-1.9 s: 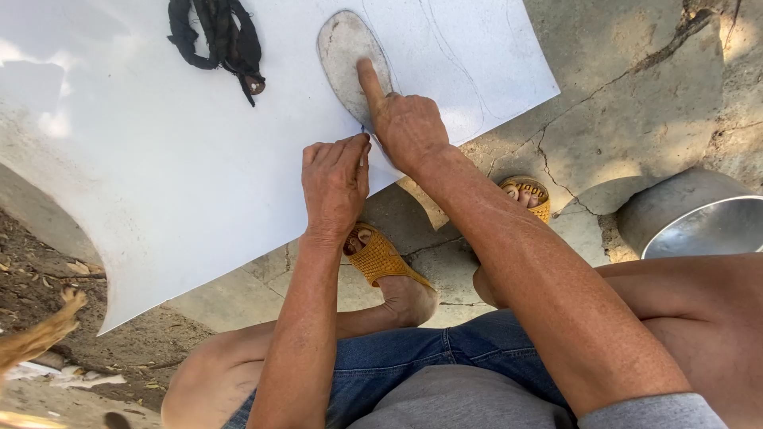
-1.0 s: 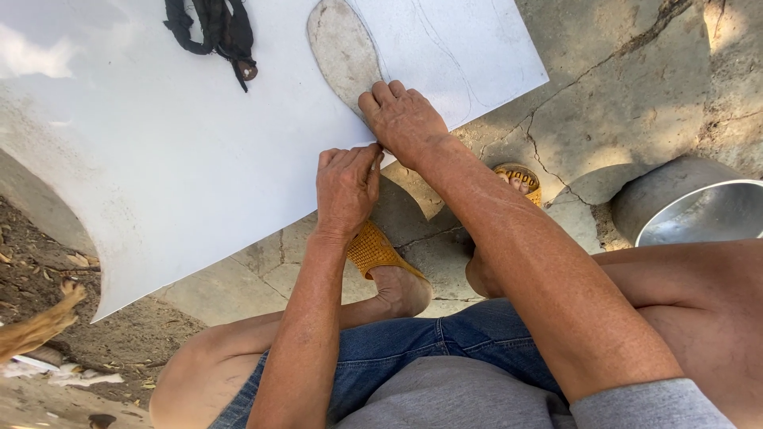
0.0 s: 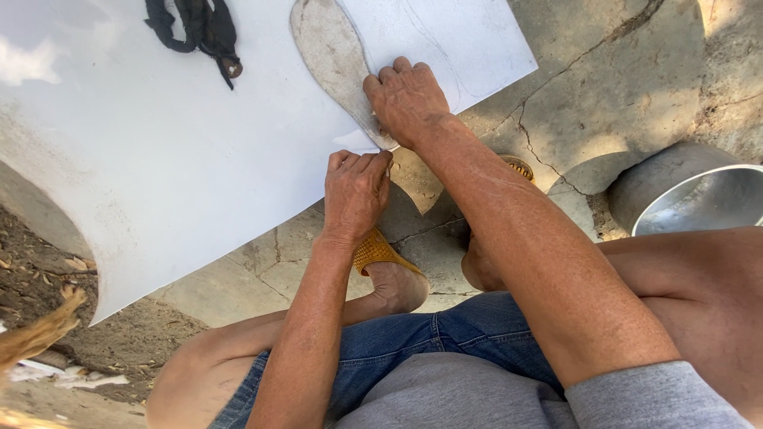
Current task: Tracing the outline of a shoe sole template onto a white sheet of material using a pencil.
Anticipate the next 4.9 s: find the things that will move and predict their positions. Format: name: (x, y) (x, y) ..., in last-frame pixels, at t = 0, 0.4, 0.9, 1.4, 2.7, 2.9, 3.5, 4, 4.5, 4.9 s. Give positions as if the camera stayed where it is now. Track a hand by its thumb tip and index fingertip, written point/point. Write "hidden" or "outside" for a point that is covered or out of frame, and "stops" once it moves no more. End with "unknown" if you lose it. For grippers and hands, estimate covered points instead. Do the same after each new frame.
thin blue-tipped pencil: hidden hidden hidden hidden (359, 164) (349, 157) (309, 102) (249, 24) (250, 12) outside
left hand: (387, 160)/(389, 158) (396, 158)/(401, 155) (401, 157)/(407, 150) (397, 168)/(409, 154) (367, 162)/(368, 157) (360, 151)/(361, 146) (319, 98)/(319, 97) (262, 20)/(261, 11) (262, 5)/outside outside
right hand: (386, 119)/(380, 92) (380, 127)/(379, 86) (380, 129)/(377, 88) (379, 130)/(378, 87) (376, 127)/(380, 86) (379, 125)/(383, 87) (381, 127)/(386, 89) (382, 126)/(388, 93) (376, 126)/(337, 47) (379, 116)/(334, 50)

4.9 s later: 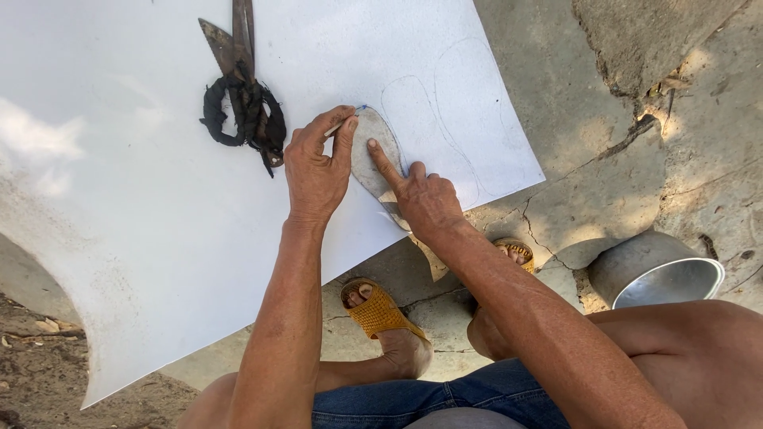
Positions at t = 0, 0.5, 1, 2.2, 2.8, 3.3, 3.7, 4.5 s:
grey-white shoe sole template: (380, 167) (380, 167) (379, 168) (321, 168) (339, 192) (340, 181) stops
thin blue-tipped pencil: (341, 123) (326, 143) hidden hidden hidden (341, 242) (332, 233) (328, 235)
left hand: (353, 118)/(353, 109) (332, 145)/(335, 140) (355, 135)/(342, 117) (352, 234)/(357, 227) (368, 260)/(367, 249) (356, 233)/(340, 228) (351, 231)/(342, 227) (349, 231)/(344, 229)
right hand: (410, 206)/(374, 150) (412, 209)/(375, 150) (410, 218)/(410, 157) (424, 208)/(423, 148) (410, 216)/(424, 149) (403, 240)/(404, 175) (403, 233)/(392, 209) (404, 233)/(389, 213)

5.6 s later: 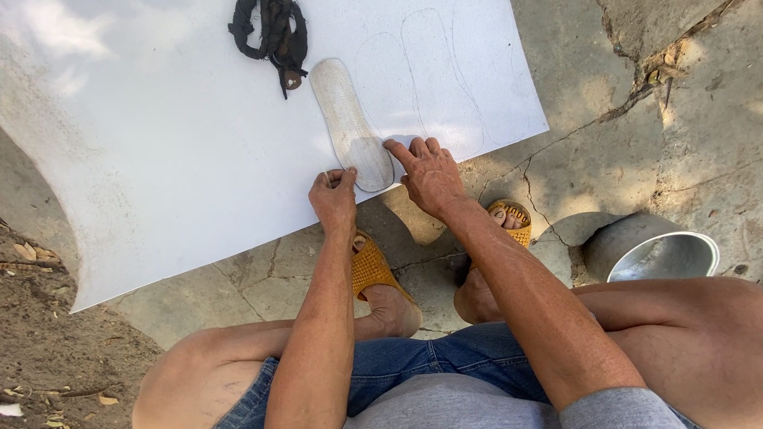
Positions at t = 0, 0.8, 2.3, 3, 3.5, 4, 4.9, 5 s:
thin blue-tipped pencil: (327, 179) (328, 180) (329, 178) (330, 177) (349, 173) (378, 178) (380, 173) (378, 170)
left hand: (351, 170)/(346, 174) (353, 172)/(349, 176) (351, 170)/(347, 175) (352, 171)/(347, 175) (318, 130)/(341, 144) (393, 168)/(388, 172) stops
right hand: (404, 178)/(388, 143) (404, 178)/(387, 145) (390, 194)/(374, 171) (393, 223)/(373, 188) (398, 223)/(372, 186) (395, 227)/(373, 194) (390, 229)/(376, 206) (387, 230)/(374, 210)

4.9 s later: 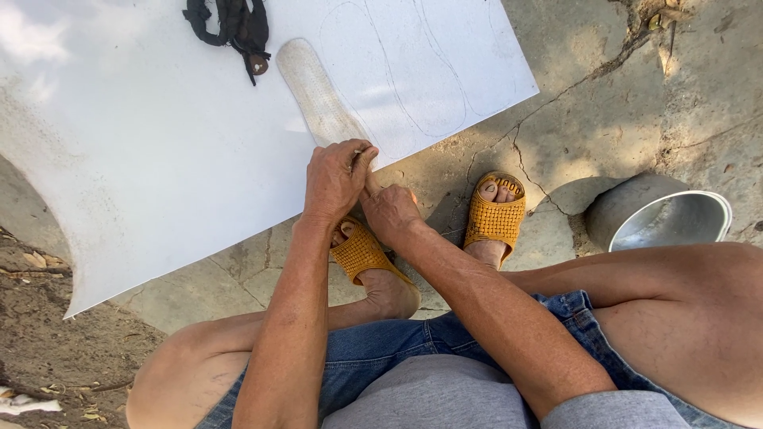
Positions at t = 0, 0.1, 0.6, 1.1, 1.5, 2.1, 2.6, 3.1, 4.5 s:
thin blue-tipped pencil: (359, 155) (357, 152) (349, 138) (347, 139) (345, 132) (338, 122) (328, 113) (321, 102) (298, 54)
left hand: (378, 149)/(370, 151) (375, 146)/(369, 149) (361, 133)/(357, 133) (364, 134)/(360, 135) (358, 124)/(357, 126) (349, 116)/(347, 117) (339, 106)/(335, 106) (330, 99)/(326, 98) (303, 53)/(300, 53)
right hand: (380, 213)/(364, 190) (377, 213)/(363, 194) (375, 200)/(353, 169) (370, 201)/(354, 170) (367, 196)/(352, 167) (357, 194)/(356, 171) (349, 182)/(338, 160) (347, 166)/(335, 153) (347, 149)/(307, 106)

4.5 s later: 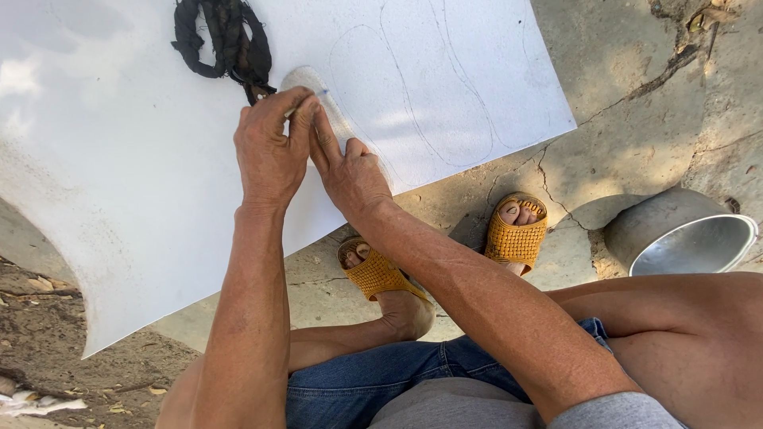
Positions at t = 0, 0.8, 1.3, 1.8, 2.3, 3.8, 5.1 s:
thin blue-tipped pencil: (310, 99) (289, 81) (276, 78) (272, 85) (271, 107) (289, 124) (328, 181)
left hand: (316, 99)/(312, 96) (292, 84)/(296, 79) (279, 83)/(281, 79) (274, 91)/(276, 93) (277, 117)/(275, 114) (296, 147)/(294, 132) (337, 198)/(334, 184)
right hand: (360, 176)/(316, 134) (357, 147)/(303, 114) (351, 144)/(300, 110) (355, 141)/(298, 108) (361, 142)/(297, 109) (357, 135)/(302, 104) (365, 151)/(303, 103)

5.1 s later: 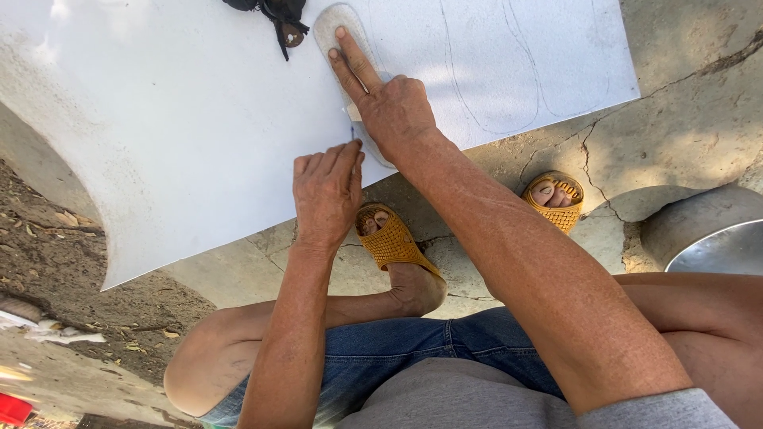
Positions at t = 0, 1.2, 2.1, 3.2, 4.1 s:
thin blue-tipped pencil: (353, 136) hidden hidden (396, 177) (347, 157)
left hand: (360, 156)/(358, 141) (406, 180)/(403, 188) (405, 191)/(412, 180) (391, 190)/(393, 181) (352, 159)/(353, 151)
right hand: (395, 111)/(335, 50) (403, 97)/(332, 51) (401, 96)/(333, 52) (404, 96)/(334, 53) (401, 105)/(334, 52)

